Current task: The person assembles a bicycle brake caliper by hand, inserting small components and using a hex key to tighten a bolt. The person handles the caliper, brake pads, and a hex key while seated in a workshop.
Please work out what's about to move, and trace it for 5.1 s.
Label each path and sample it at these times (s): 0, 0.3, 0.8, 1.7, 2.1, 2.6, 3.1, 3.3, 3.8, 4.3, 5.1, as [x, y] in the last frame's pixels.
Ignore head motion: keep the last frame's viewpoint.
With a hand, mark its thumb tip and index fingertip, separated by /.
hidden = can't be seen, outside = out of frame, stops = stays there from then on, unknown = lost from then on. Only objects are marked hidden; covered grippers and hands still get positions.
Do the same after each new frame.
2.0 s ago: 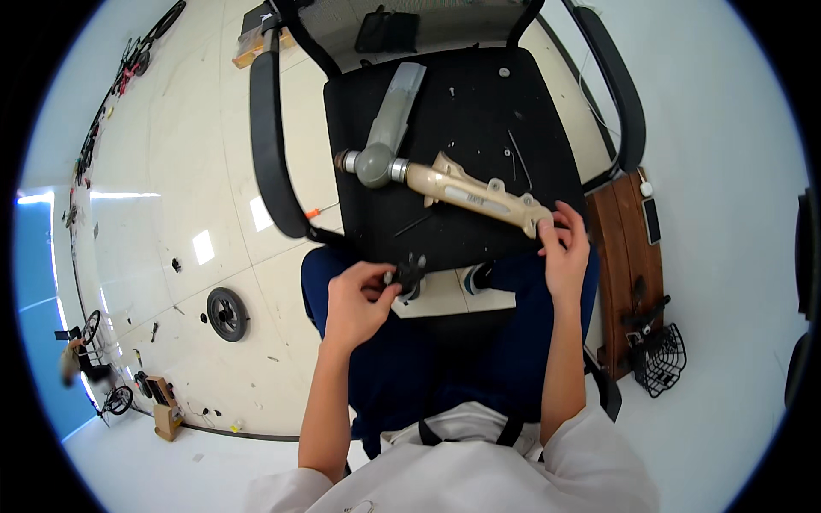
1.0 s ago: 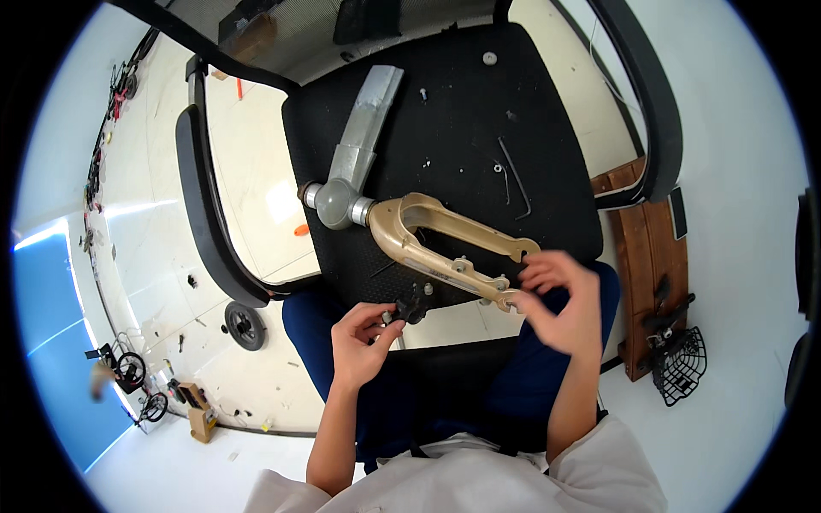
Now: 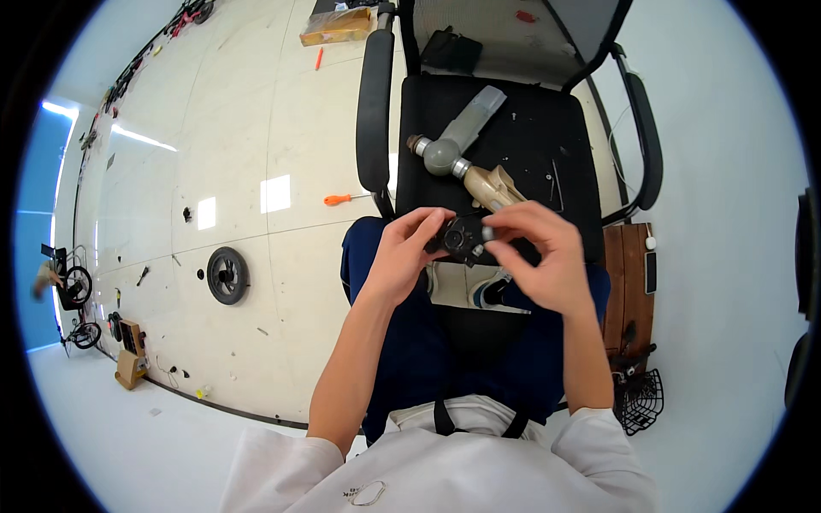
black brake caliper: [463, 239] [468, 243] [479, 245] [473, 235] [460, 247] [468, 246] [476, 253] [476, 252] [462, 228] [469, 255] [475, 260]
round silver adjuster cap: [488, 233] [474, 249] [495, 249] [490, 243] [467, 244] [480, 244] [485, 248] [487, 249] [479, 240] [480, 250] [484, 256]
long black hex key: [557, 183] [557, 183] [557, 183] [557, 183] [553, 178] [563, 202] [513, 258] [513, 256] [516, 263] [509, 266] [509, 272]
left hand: [439, 212]/[455, 215] [462, 220]/[474, 217] [484, 261]/[486, 224] [476, 253]/[470, 219] [453, 229]/[467, 218] [474, 215]/[479, 234] [481, 218]/[486, 242] [484, 220]/[487, 245] [474, 216]/[472, 223] [478, 217]/[488, 247] [485, 222]/[491, 251]
right hand: [498, 243]/[495, 219] [483, 259]/[481, 239] [497, 257]/[502, 242] [506, 208]/[508, 235] [557, 190]/[564, 193] [586, 212]/[587, 209] [531, 257]/[531, 250] [524, 260]/[527, 248] [536, 254]/[525, 264] [531, 282]/[508, 266] [538, 248]/[519, 247]

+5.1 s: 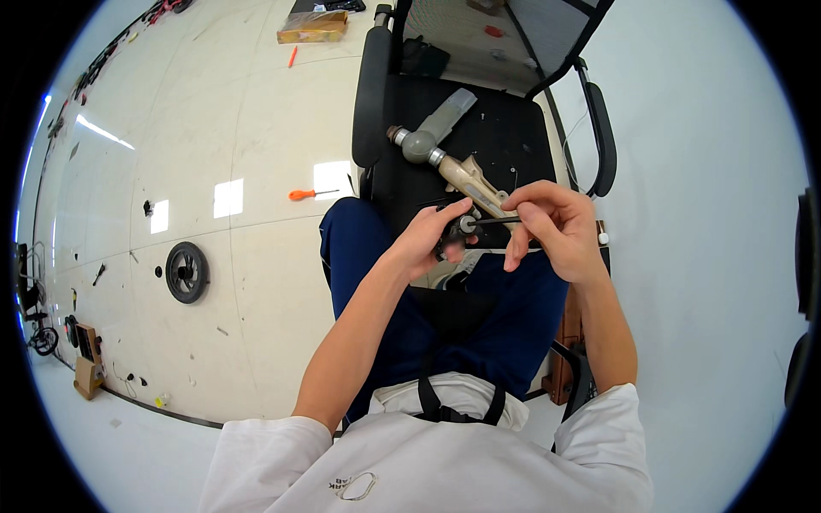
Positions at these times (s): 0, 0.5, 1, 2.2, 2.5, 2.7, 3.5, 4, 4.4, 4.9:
black brake caliper: [457, 231] [444, 216] [458, 229] [459, 233] [465, 234] [463, 235] [455, 231] [451, 229] [445, 217] [452, 228]
round silver adjuster cap: [467, 224] [454, 207] [469, 225] [470, 225] [476, 227] [474, 229] [467, 223] [460, 223] [454, 215] [462, 221]
long black hex key: [503, 221] [492, 208] [507, 227] [507, 219] [515, 221] [510, 219] [501, 216] [495, 222] [484, 216] [503, 213]
left hand: [466, 196]/[470, 222] [449, 186]/[455, 207] [466, 198]/[469, 220] [467, 206]/[471, 226] [472, 203]/[474, 229] [470, 205]/[473, 231] [463, 200]/[463, 224] [460, 199]/[460, 222] [453, 193]/[454, 215] [461, 199]/[461, 223]
right hand: [526, 200]/[507, 202] [529, 213]/[516, 204] [540, 208]/[522, 221] [526, 208]/[508, 209] [546, 202]/[526, 194] [541, 202]/[525, 205] [527, 196]/[517, 206] [530, 210]/[521, 221] [501, 209]/[490, 197] [540, 220]/[543, 201]

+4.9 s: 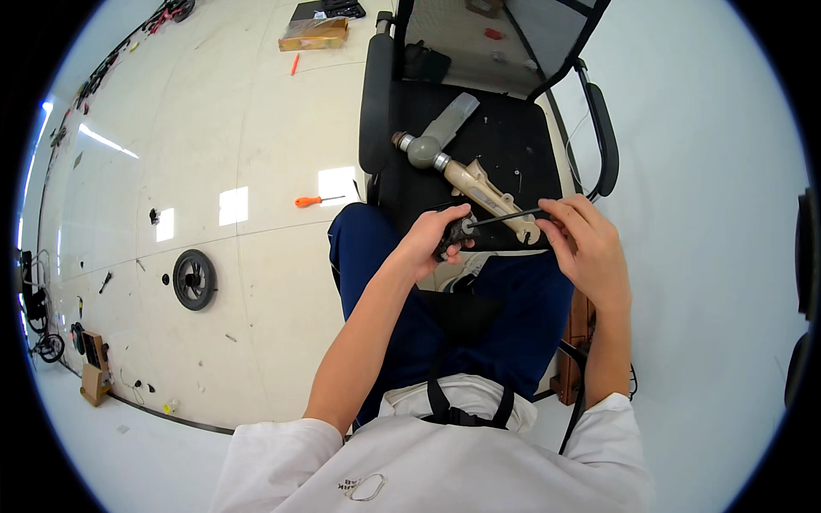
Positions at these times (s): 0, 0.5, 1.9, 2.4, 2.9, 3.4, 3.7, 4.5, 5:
black brake caliper: [458, 232] [449, 217] [440, 202] [451, 220] [447, 209] [452, 211] [459, 218] [460, 221] [407, 204]
round silver adjuster cap: [468, 226] [458, 214] hidden [461, 225] hidden hidden hidden hidden [415, 200]
long black hex key: [508, 217] [498, 217] [496, 227] [496, 241] [497, 245] [500, 243] [500, 260] [487, 264] hidden
left hand: [467, 203]/[467, 228] [454, 190]/[455, 211] [455, 190]/[445, 197] [462, 200]/[458, 221] [465, 198]/[457, 216] [465, 201]/[458, 212] [480, 219]/[467, 213] [473, 221]/[463, 214] [411, 184]/[416, 193]
right hand: [544, 222]/[547, 204] [534, 220]/[522, 211] [534, 236]/[526, 260] [527, 254]/[529, 255] [530, 265]/[523, 285] [533, 261]/[528, 290] [526, 274]/[522, 293] [535, 276]/[517, 284] [595, 234]/[585, 247]

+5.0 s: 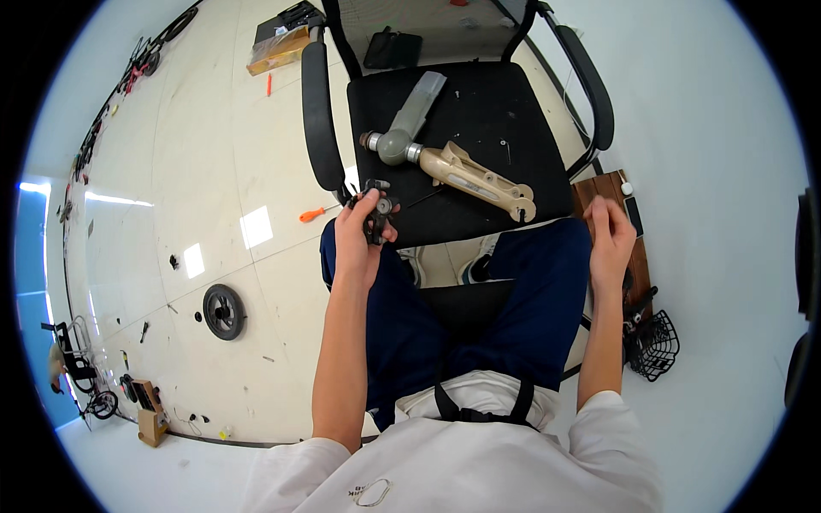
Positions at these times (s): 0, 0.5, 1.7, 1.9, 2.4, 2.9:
black brake caliper: [376, 212] [386, 220] [408, 214] [420, 216] [423, 213] [425, 210]
small silver bolt: [458, 94] [458, 94] [467, 204] [460, 214] [448, 223] [448, 209]
left hand: [374, 191]/[385, 198] [399, 223]/[395, 216] [424, 225]/[398, 193] [430, 228]/[405, 195] [429, 224]/[411, 199] [429, 220]/[411, 197]
right hand: [595, 199]/[587, 215] [485, 125]/[494, 125] [468, 206]/[466, 190] [461, 220]/[459, 203] [447, 233]/[448, 216] [446, 223]/[449, 210]

